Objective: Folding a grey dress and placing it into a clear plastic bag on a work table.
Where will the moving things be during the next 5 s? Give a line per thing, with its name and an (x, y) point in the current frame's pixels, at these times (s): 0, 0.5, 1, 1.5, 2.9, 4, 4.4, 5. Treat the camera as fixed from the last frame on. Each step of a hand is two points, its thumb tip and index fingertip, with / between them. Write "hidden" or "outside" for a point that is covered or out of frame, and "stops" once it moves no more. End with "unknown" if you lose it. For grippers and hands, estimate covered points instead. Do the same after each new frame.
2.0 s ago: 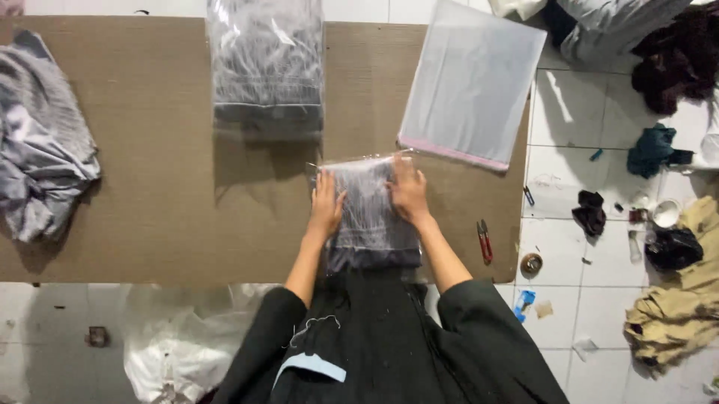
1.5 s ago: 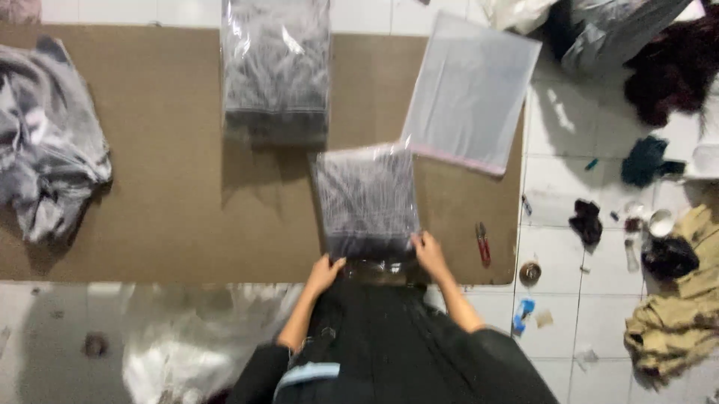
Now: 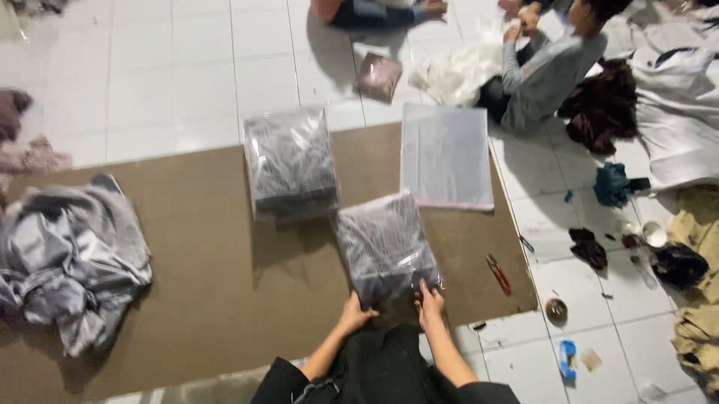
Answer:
folded grey dress in clear bag: (388, 252) (391, 246) (368, 281) (374, 267) (283, 152) (167, 184) stops
grey satin long-sleeved dress: (74, 264) (74, 264) (74, 264) (74, 264) (74, 264) (111, 278) (182, 310) (283, 289)
left hand: (381, 313)/(364, 291) (384, 293)/(374, 300) (333, 292)/(322, 284) (342, 276)/(341, 263) (260, 167)/(258, 181) (160, 311)/(143, 311) (260, 300)/(261, 303) (193, 283)/(192, 277)
right hand: (420, 278)/(428, 286) (431, 289)/(438, 286) (411, 283)/(423, 278) (412, 276)/(421, 277) (304, 152)/(317, 150) (282, 202)/(283, 203) (223, 276)/(244, 261) (404, 265)/(402, 258)

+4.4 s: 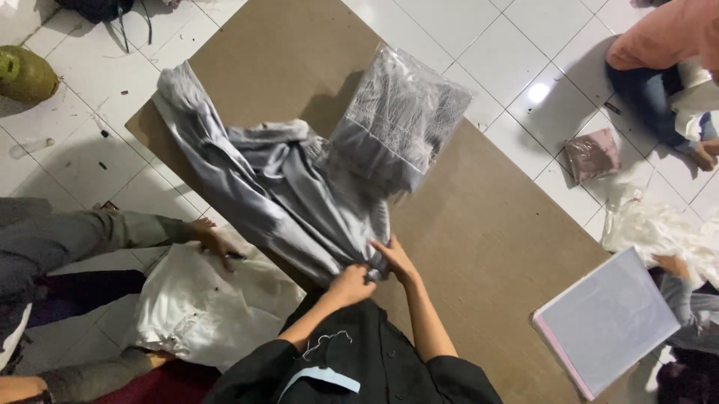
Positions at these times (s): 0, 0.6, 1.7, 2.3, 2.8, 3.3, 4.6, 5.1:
folded grey dress in clear bag: (402, 119) (402, 119) (399, 113) (331, 123) (336, 64) (347, 48) (343, 33) (343, 33)
stack of bagged grey dresses: (395, 135) (395, 135) (389, 126) (330, 133) (336, 73) (345, 59) (339, 53) (339, 53)
grey satin long-sleeved dress: (294, 196) (365, 260) (416, 305) (432, 315) (429, 312) (431, 320) (447, 310) (492, 341)
left hand: (371, 283)/(365, 279) (345, 219)/(348, 214) (353, 113)/(339, 131) (309, 165)/(319, 170) (328, 106)/(342, 112) (334, 103)/(339, 100) (409, 323)/(407, 313) (544, 349)/(565, 345)
right hand: (368, 238)/(383, 233) (470, 357)/(471, 345) (457, 356)/(471, 366) (463, 352)/(475, 362) (459, 355)/(475, 369) (458, 356)/(468, 364) (480, 399)/outside outside

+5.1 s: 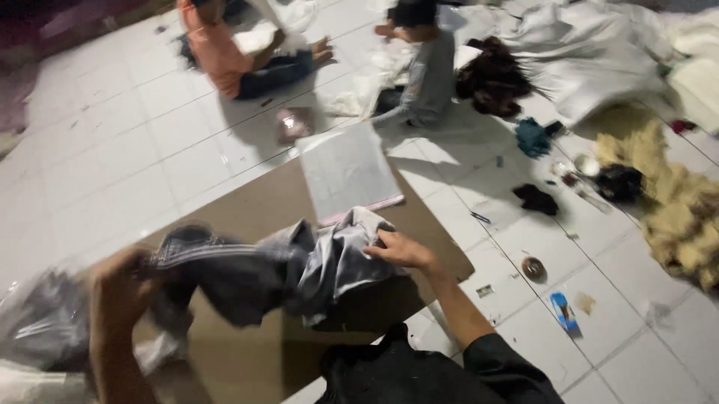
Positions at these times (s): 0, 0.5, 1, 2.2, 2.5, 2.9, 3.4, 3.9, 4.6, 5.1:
grey satin long-sleeved dress: (286, 275) (237, 239) (209, 237) (138, 314) (136, 305) (148, 302) (100, 337) (146, 326) (261, 296) (268, 292)
left hand: (162, 277)/(160, 262) (168, 203)/(127, 177) (125, 213)/(116, 208) outside outside outside (3, 335)/outside (54, 279)/(48, 279) (196, 300)/(210, 293) (215, 327)/(229, 313)
right hand: (365, 250)/(382, 250) (251, 163)/(243, 168) (200, 121)/(196, 122) (185, 282)/(184, 275) (181, 218)/(189, 214) (182, 195)/(182, 196) (150, 245)/(138, 233) (178, 272)/(156, 256) (283, 280)/(278, 270) (284, 298)/(282, 288)

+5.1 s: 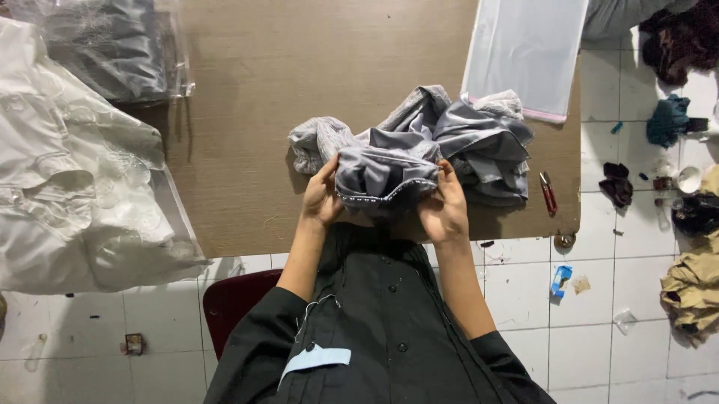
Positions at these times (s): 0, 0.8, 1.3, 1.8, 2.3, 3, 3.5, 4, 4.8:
grey satin long-sleeved dress: (416, 155) (411, 156) (411, 156) (422, 162) (429, 177) (378, 174) (363, 165) (338, 167) (325, 111)
left hand: (337, 159)/(352, 151) (338, 184)/(335, 160) (340, 188)/(343, 162) (337, 149)/(343, 140) (354, 200)/(366, 132) (252, 151)/(235, 142) (264, 101)/(235, 87) (245, 42)/(202, 20) (236, 65)/(202, 43)
right hand: (438, 173)/(440, 160) (424, 200)/(430, 179) (429, 201)/(431, 177) (455, 167)/(463, 159) (512, 185)/(517, 176) (406, 244)/(414, 204) (382, 212)/(379, 185) (342, 198)/(336, 172) (485, 53)/(518, 27)

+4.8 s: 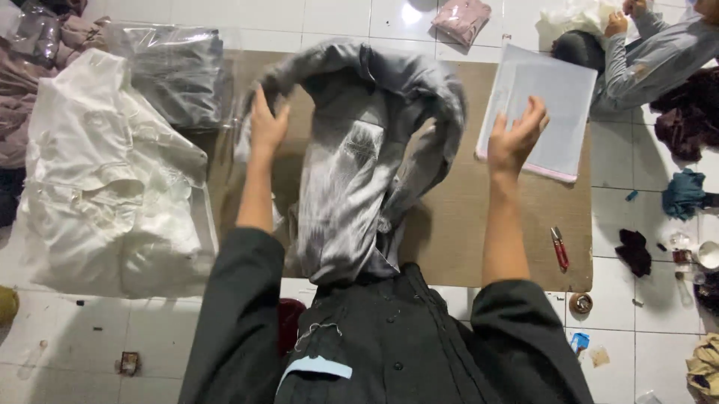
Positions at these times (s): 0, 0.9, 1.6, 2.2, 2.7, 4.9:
grey satin long-sleeved dress: (354, 151) (349, 153) (347, 155) (372, 113) (390, 124) (377, 150)
left hand: (285, 107)/(260, 88) (273, 175)/(286, 174) (283, 149)/(295, 145) (115, 8)/outside (195, 23)/(195, 48) (193, 96)/(178, 65)
right hand: (500, 115)/(529, 96) (489, 187)/(508, 188) (420, 164)/(418, 164) (633, 28)/outside (572, 54)/(594, 53) (582, 80)/(616, 26)

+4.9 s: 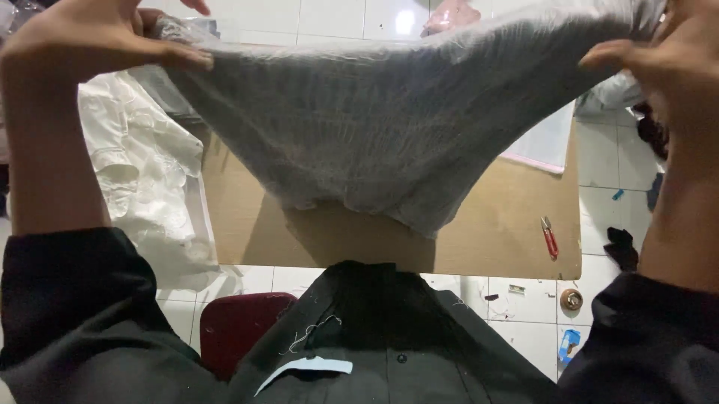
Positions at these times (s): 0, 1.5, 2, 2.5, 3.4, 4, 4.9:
grey satin long-sleeved dress: (376, 123) (297, 43) (391, 147) (382, 156) (385, 162) (385, 164) (385, 139)
right hand: (569, 56)/(598, 3) (465, 176)/(457, 160) (457, 236)/(452, 230) (481, 257)/(484, 256) (441, 242)/(430, 227) (407, 243)/(398, 218) (416, 237)/(407, 221)

